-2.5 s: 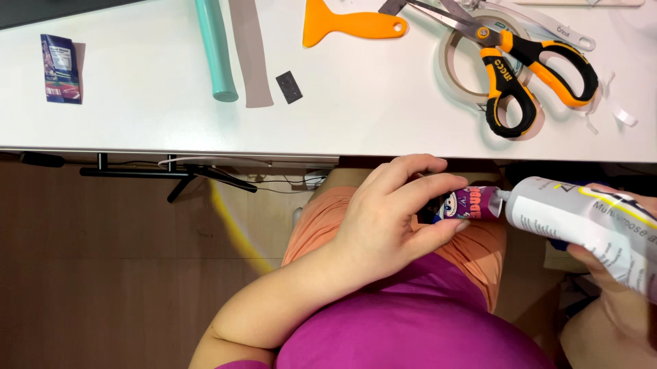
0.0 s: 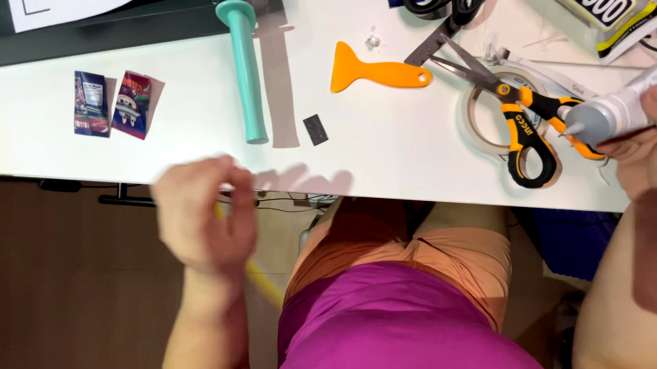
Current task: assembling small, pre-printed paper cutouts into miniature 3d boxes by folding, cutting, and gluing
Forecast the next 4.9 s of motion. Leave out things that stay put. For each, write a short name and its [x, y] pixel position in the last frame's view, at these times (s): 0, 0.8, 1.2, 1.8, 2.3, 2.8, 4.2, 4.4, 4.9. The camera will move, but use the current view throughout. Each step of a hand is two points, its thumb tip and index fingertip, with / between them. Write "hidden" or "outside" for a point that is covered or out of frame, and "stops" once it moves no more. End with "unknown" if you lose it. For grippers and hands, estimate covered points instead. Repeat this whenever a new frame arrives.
silver-white glue tube: [621, 111] [622, 54] stops
orange and black scissors: [504, 90] [504, 90] [504, 90] [504, 90] [504, 90] [504, 90] [546, 91] [519, 109] [539, 115]
left hand: [242, 172]/[237, 169] [463, 224]/[452, 147] [463, 178]/[467, 139] [400, 253]/[401, 205] [387, 218]/[381, 198] [398, 199]/[400, 155] [398, 148]/[404, 116] [394, 139]/[393, 106] [405, 22]/outside
right hand: [642, 105]/[605, 121] [634, 103]/outside [496, 135]/[489, 144] [425, 226]/[430, 185] [390, 208]/[378, 155] [434, 201]/[432, 170] [459, 122]/[461, 104] [479, 120]/[478, 106] [486, 135]/[498, 119]

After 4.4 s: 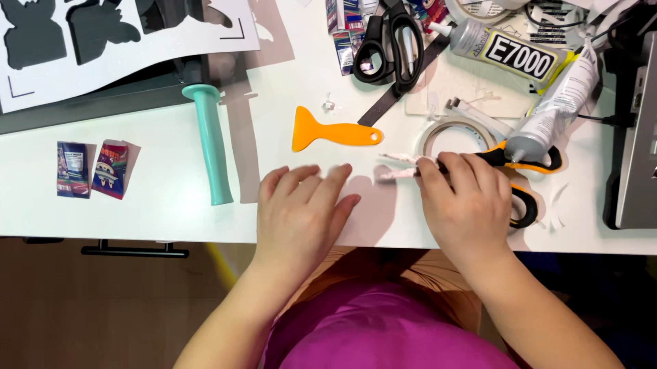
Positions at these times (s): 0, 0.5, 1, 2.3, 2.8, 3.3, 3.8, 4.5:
orange and black scissors: [457, 167] [475, 172] stops
blue and red cutout with bunny character: hidden hidden hidden [436, 189] [463, 218] [428, 216] [427, 213] [420, 232]
dark blue printed paper cutout: [347, 52] [347, 52] [347, 52] [347, 52] [347, 52] [347, 35] [340, 31] [404, 210]
left hand: [349, 194]/[346, 166] [356, 89]/[345, 62] [345, 14]/[342, 24] [430, 218]/[441, 227] [397, 165]/[397, 137] [347, 56]/[326, 30] [316, 30]/[319, 17] [401, 202]/[405, 159]
right hand: [428, 171]/[425, 161] [434, 186]/[442, 173] [434, 191]/[443, 176] [491, 221]/[490, 188] [478, 224]/[503, 204] [449, 221]/[467, 199] [448, 219]/[464, 195] [435, 227]/[445, 201]

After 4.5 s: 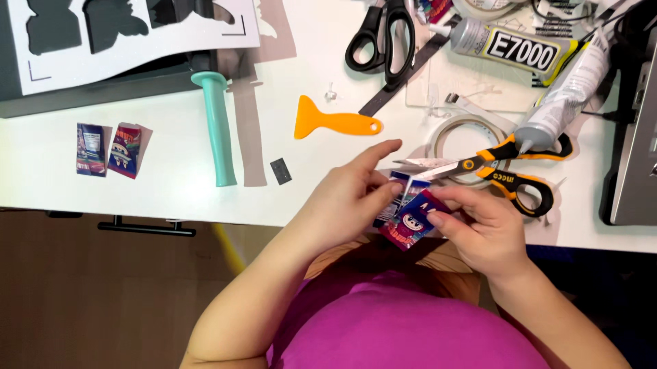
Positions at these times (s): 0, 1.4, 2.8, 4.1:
orange plastic scraper: [334, 121] [334, 121] [330, 161] [334, 159]
blue and red cutout with bunny character: [415, 219] [287, 63] [286, 73] [286, 73]
dark blue printed paper cutout: [398, 197] [253, 73] stops
left hand: [396, 189]/[403, 148] [333, 97]/[324, 92] [329, 114]/[325, 112] [425, 113]/[431, 96]
right hand: [430, 216]/[441, 191] [429, 215]/[429, 208] [424, 216]/[422, 207] [427, 219]/[423, 210]

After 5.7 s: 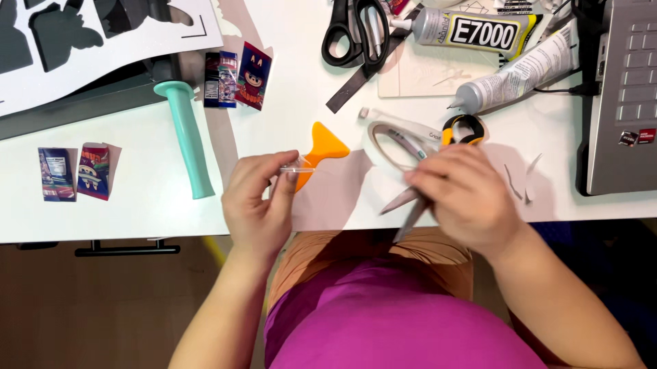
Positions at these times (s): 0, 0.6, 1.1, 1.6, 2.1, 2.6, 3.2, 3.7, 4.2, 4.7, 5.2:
orange and black scissors: [436, 172] [413, 108] [396, 49] [384, 75] stops
roll of white tape: [406, 151] [377, 66] [363, 18] [373, 26] stops
crumpled white paper scrap: [294, 168] [338, 193] [350, 190] [377, 216] [438, 200] [406, 201] [412, 197] [459, 162] hidden hidden hidden
white tape backing scraps: [523, 180] [523, 180] [523, 180] [523, 180] [523, 180] [523, 180] [489, 170] [468, 169] [510, 191] [471, 200] [510, 148]
left hand: [292, 166]/[295, 151] [325, 188]/[329, 180] [331, 187]/[338, 182] [379, 217]/[383, 209] [433, 217]/[438, 186] [405, 204]/[401, 198] [410, 202]/[406, 202] [452, 160]/[461, 181] [440, 198]/[436, 184] [463, 189]/[449, 185] [411, 203]/[412, 194]
right hand: [426, 178]/[407, 181] [369, 92]/[358, 87] [360, 77]/[363, 42] [376, 229]/[373, 222] [487, 184]/[483, 184] [506, 181]/[486, 172] [499, 187]/[482, 175] [456, 177]/[463, 166] [520, 204]/[511, 184] [472, 205]/[473, 188] [511, 161]/[506, 156]

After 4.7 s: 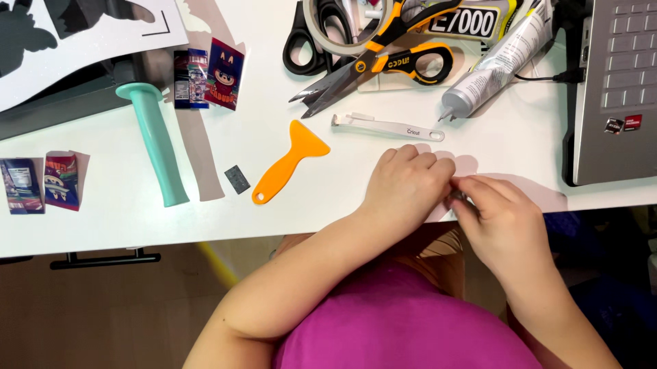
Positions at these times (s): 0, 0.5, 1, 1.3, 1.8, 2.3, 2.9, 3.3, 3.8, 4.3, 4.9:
crumpled white paper scrap: hidden hidden hidden hidden hidden hidden hidden hidden [507, 170] [478, 167] [462, 158]
white tape backing scraps: [452, 197] [491, 141] [490, 106] [470, 92] [444, 72] [471, 95] [407, 112] [419, 120] [505, 170] [478, 168] [462, 158]
left hand: [447, 184]/[433, 180] [392, 201]/[392, 192] [372, 200]/[367, 191] [368, 199]/[364, 188] [362, 101]/[368, 90] [371, 104]/[362, 95] [342, 102]/[357, 84] [309, 98]/[322, 75] [359, 125]/[370, 109] [461, 218]/[469, 179] [456, 208]/[450, 160]
right hand: [456, 200]/[457, 182] [495, 153]/[490, 148] [502, 116]/[490, 112] [453, 74]/[432, 63] [459, 62]/[449, 56] [497, 88]/[478, 84] [440, 112]/[431, 108] [437, 116]/[430, 109] [541, 171]/[514, 161] [490, 174]/[494, 160] [473, 160]/[471, 150]

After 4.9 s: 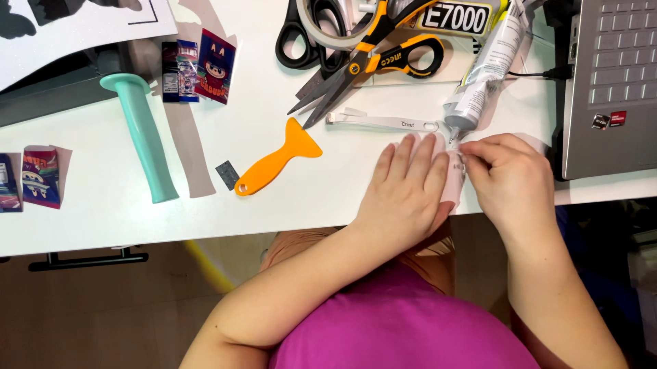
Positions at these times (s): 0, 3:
crumpled white paper scrap: [456, 154] [496, 146]
white tape backing scraps: [456, 154] [496, 146]
left hand: [449, 203]/[444, 155] [595, 198]/[582, 180]
right hand: [466, 156]/[464, 146] [464, 210]/[458, 203]

